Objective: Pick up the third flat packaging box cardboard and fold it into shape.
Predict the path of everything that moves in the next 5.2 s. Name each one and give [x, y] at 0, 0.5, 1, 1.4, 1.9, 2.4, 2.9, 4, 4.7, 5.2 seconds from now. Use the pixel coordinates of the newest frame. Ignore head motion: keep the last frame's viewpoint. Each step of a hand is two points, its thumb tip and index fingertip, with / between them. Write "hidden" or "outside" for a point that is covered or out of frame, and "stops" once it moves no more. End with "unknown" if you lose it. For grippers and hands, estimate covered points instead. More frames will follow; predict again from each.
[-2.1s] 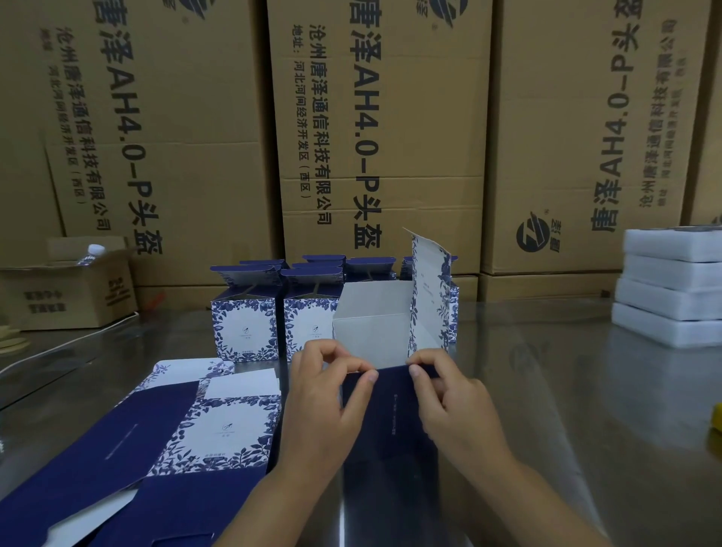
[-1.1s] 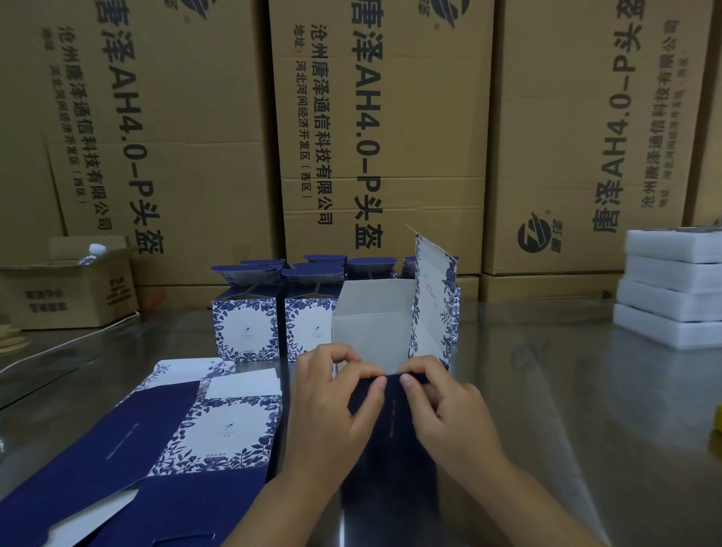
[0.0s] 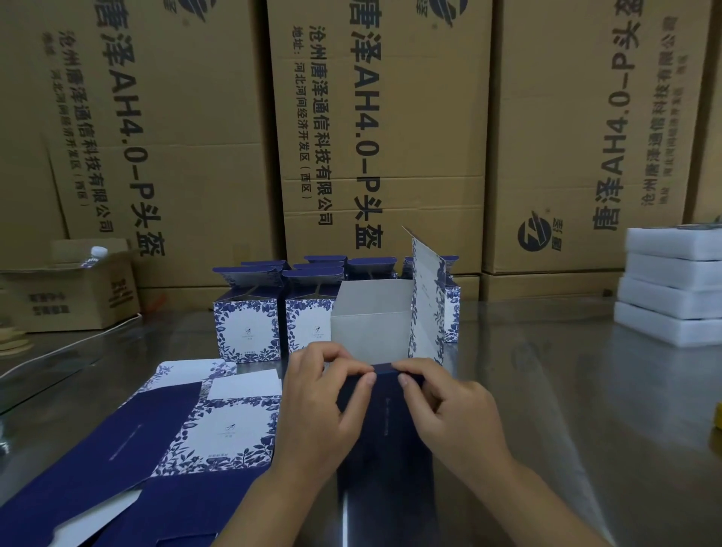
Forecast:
blue and white floral packaging box: [384, 368] [386, 365] [387, 368] [384, 359] [384, 362] [388, 363] [390, 368] [385, 394] [391, 394] [383, 396]
left hand: [367, 368]/[365, 367] [362, 369]/[363, 365] [356, 369]/[356, 369] [336, 363]/[342, 358] [334, 360]/[341, 360] [339, 363]/[346, 363] [347, 366]/[352, 352] [341, 362]/[349, 344] [341, 367]/[355, 348] [372, 373]/[375, 362]
right hand: [400, 383]/[389, 374] [403, 380]/[395, 372] [421, 372]/[414, 369] [424, 371]/[411, 358] [432, 377]/[424, 369] [442, 383]/[429, 367] [449, 363]/[437, 358] [443, 337]/[423, 359] [407, 372]/[408, 361] [387, 377]/[392, 371]

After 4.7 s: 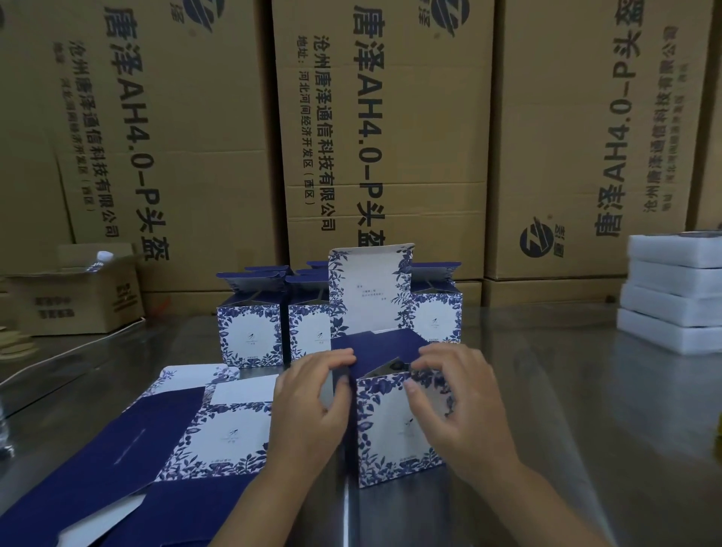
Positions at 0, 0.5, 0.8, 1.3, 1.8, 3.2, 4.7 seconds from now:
left hand: [344, 373]/[358, 354] [374, 380]/[378, 368] [333, 368]/[342, 353] [328, 364]/[337, 357] [341, 369]/[350, 367] [376, 378]/[385, 374] [335, 362]/[339, 347]
right hand: [409, 379]/[409, 368] [389, 384]/[394, 378] [415, 371]/[412, 378] [419, 373]/[414, 382] [415, 371]/[411, 378] [399, 374]/[406, 376] [407, 367]/[403, 373]

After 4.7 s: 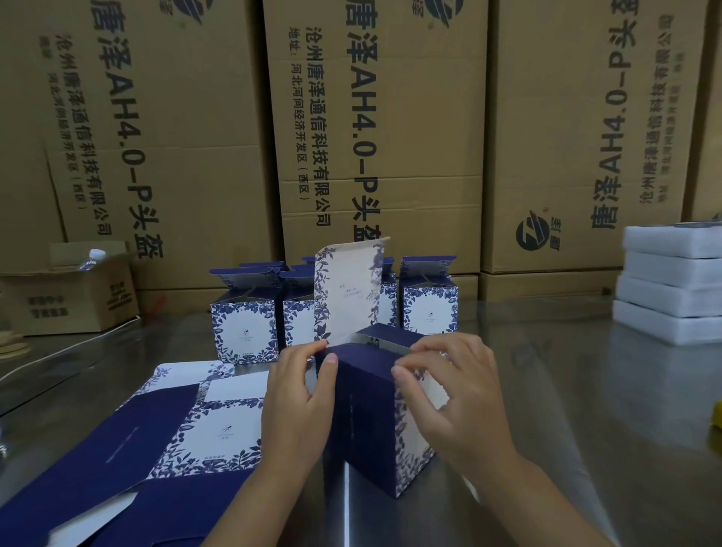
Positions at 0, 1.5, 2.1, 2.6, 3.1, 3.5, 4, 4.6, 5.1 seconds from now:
blue and white floral packaging box: [381, 400] [401, 436] [404, 439] [405, 439] [405, 438] [403, 426] [395, 407] [389, 404] [389, 405]
left hand: [328, 356]/[332, 341] [331, 355]/[334, 340] [332, 354]/[335, 346] [337, 359]/[338, 355] [332, 368]/[336, 358] [332, 355]/[338, 357] [357, 374]/[352, 340] [375, 377]/[379, 362] [379, 373]/[380, 366]
right hand: [399, 361]/[396, 367] [435, 365]/[420, 336] [435, 362]/[420, 339] [436, 359]/[428, 352] [435, 351]/[421, 352] [436, 351]/[426, 343] [417, 349]/[413, 339] [387, 376]/[391, 350] [390, 374]/[390, 358]

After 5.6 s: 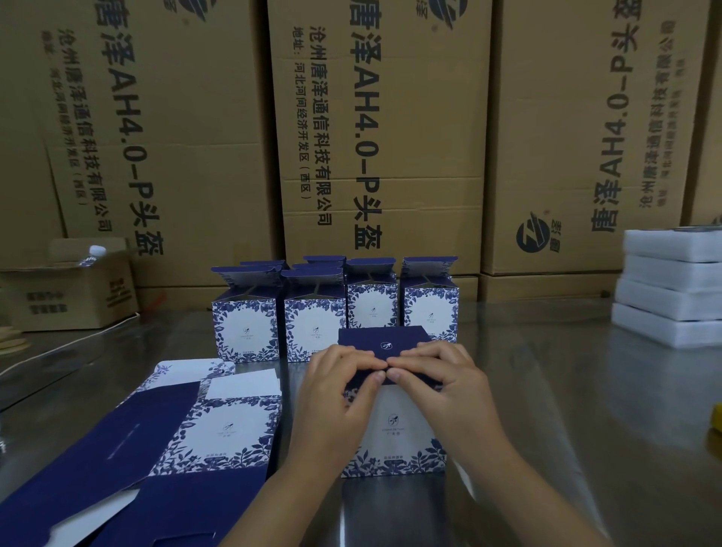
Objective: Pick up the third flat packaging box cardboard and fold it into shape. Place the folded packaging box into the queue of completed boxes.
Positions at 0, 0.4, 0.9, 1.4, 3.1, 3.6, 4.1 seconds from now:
blue and white floral packaging box: [391, 404] [392, 403] [391, 395] [390, 382] [370, 320] stops
left hand: [384, 371]/[391, 366] [374, 371]/[383, 363] [353, 366]/[365, 354] [350, 355]/[365, 338] [364, 349]/[351, 297] [412, 420]/[411, 385] unknown
right hand: [388, 372]/[385, 357] [395, 374]/[398, 362] [409, 369]/[414, 359] [423, 356]/[413, 346] [390, 333]/[394, 290] [364, 376]/[367, 359] unknown

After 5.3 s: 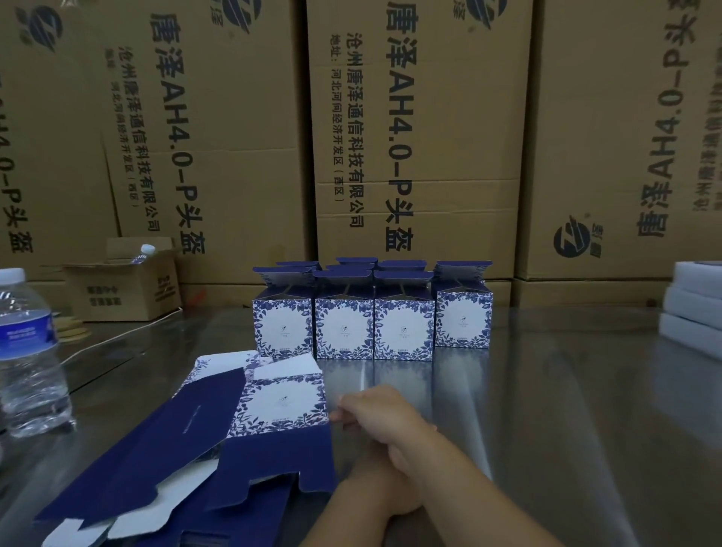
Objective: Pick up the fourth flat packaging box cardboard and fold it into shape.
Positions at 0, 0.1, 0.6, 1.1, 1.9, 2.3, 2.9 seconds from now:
blue and white floral box cardboard blank: hidden hidden hidden hidden [408, 364] [441, 357] [429, 367]

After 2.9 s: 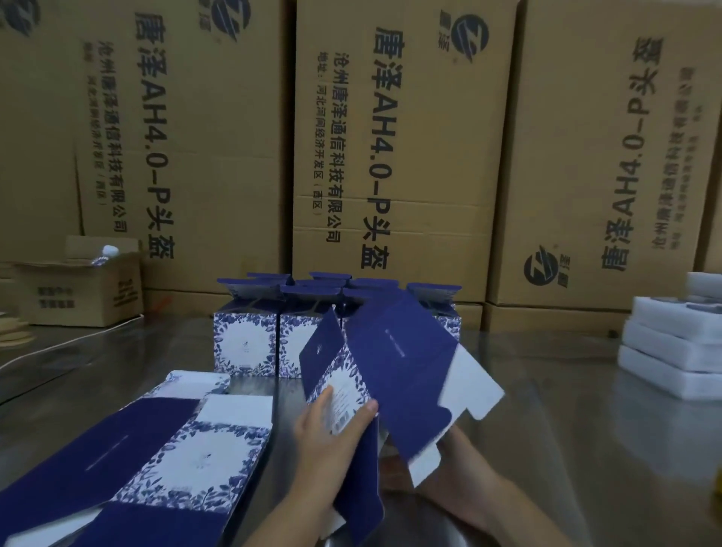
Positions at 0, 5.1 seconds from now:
blue and white floral box cardboard blank: [386, 395] [410, 396]
left hand: [376, 404]/[337, 374] [371, 405]/[399, 412]

